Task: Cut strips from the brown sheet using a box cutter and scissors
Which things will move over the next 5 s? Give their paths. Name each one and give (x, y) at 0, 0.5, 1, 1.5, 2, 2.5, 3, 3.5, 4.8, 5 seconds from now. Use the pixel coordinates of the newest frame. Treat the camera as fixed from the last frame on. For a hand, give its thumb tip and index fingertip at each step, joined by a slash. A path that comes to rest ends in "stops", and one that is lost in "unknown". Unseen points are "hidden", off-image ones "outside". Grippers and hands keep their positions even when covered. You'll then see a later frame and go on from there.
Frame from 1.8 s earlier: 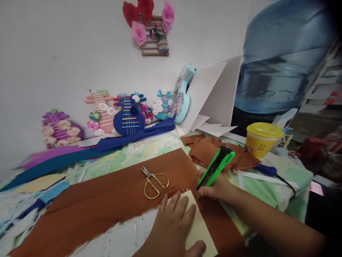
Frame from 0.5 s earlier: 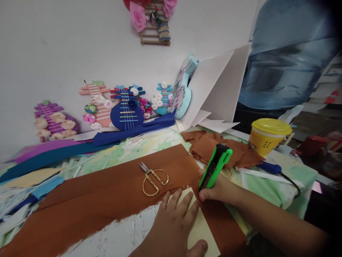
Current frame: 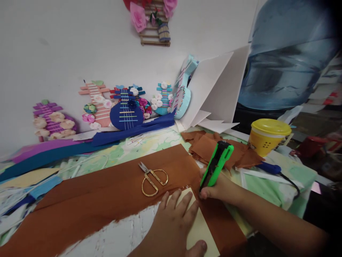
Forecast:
green and black box cutter: (216, 166) (214, 167) (216, 165) (212, 164) (211, 163) (207, 168) (213, 163) (205, 169) (210, 168) (213, 165)
right hand: (200, 195)/(206, 185) (200, 199)/(206, 187) (202, 195)/(205, 186) (202, 192)/(201, 187) (203, 190)/(206, 185) (198, 201)/(202, 193) (204, 188)/(204, 187) (196, 204)/(204, 196) (203, 194)/(206, 195) (203, 185)/(205, 189)

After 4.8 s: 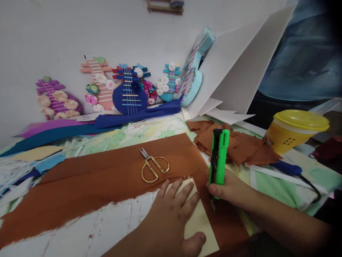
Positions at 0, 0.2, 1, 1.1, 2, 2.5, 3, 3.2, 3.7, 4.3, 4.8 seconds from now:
green and black box cutter: (219, 161) (222, 159) (221, 167) (219, 168) (226, 167) (220, 171) (221, 172) (222, 172) (229, 167) (270, 176) (252, 182)
left hand: (204, 240)/(202, 192) (205, 239)/(201, 192) (206, 242)/(205, 205) (205, 242)/(205, 206) unknown
right hand: (209, 190)/(210, 190) (209, 180)/(210, 183) (203, 182)/(211, 188) (202, 186)/(209, 190) (208, 180)/(214, 187) (202, 195)/(208, 198) (203, 196)/(202, 193) (204, 194)/(201, 191) (209, 181)/(215, 188) (215, 189)/(221, 187) (210, 194)/(221, 203)

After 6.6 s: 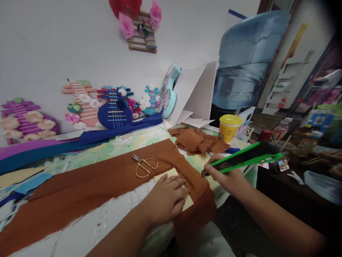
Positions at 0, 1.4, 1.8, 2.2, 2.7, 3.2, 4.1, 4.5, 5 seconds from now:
green and black box cutter: (240, 158) (163, 156) (157, 154) stops
gold-handled scissors: (143, 164) (143, 164) (140, 165) (141, 162) (136, 128) (140, 147) (203, 169) (201, 171) (197, 181)
left hand: (183, 200)/(191, 195) (183, 209)/(176, 205) (188, 205)/(185, 206) (186, 201)/(184, 201) (160, 171)/(160, 174) (144, 151)/(149, 151) (189, 205)/(187, 200) (186, 206)/(183, 199) (186, 207)/(184, 199)
right hand: (204, 167)/(205, 171) (173, 144)/(169, 140) (139, 168)/(143, 162) (143, 167)/(142, 160) (135, 132)/(139, 127) (151, 151)/(139, 150) (208, 150)/(190, 151) (204, 148)/(188, 154) (194, 156)/(186, 165)

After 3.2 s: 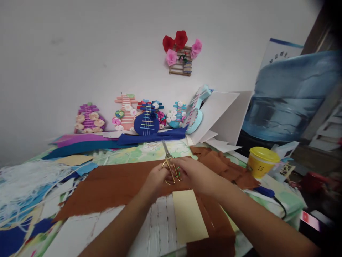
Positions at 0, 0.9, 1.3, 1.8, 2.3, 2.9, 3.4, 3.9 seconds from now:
gold-handled scissors: (169, 164) (229, 206) (226, 208) (221, 217) (219, 225) (240, 242) (241, 244) (227, 243)
left hand: (174, 170)/(177, 171) (209, 240)/(207, 233) (204, 240)/(202, 230) (204, 241)/(202, 230) (203, 241)/(202, 231) (202, 243)/(203, 224) stops
right hand: (179, 171)/(169, 168) (238, 188)/(215, 181) (233, 184)/(213, 183) (221, 190)/(209, 194) (213, 196)/(211, 207) (267, 235)/(232, 213) (268, 245)/(232, 218) (235, 240)/(217, 226)

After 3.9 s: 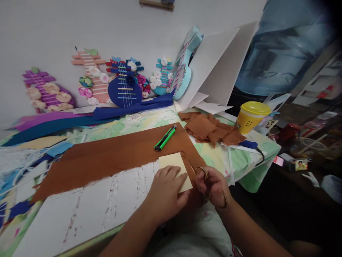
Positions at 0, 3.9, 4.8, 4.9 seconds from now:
gold-handled scissors: (208, 191) (177, 144) (174, 144) (174, 143)
pale yellow card template: (175, 170) (77, 200) (79, 195) (79, 195)
left hand: (187, 191)/(189, 178) (133, 208)/(136, 186) (200, 189)/(183, 163) (203, 197)/(188, 167)
right hand: (216, 189)/(200, 179) (173, 147)/(179, 140) (168, 148)/(175, 142) (169, 148)/(175, 142)

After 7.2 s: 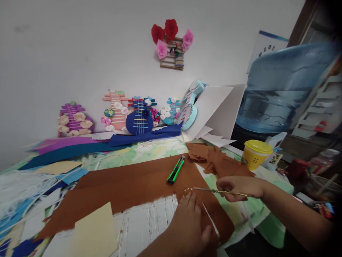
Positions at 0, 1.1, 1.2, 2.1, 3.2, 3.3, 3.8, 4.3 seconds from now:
gold-handled scissors: (220, 192) (222, 194) (223, 192) (235, 221) (225, 212) (225, 212) (226, 213) (218, 211)
right hand: (221, 200)/(223, 196) (219, 187)/(227, 202) (219, 185)/(226, 202) (224, 204)/(235, 232) (214, 203)/(225, 225) (214, 205)/(226, 226) (215, 202)/(225, 225) (206, 198)/(217, 223)

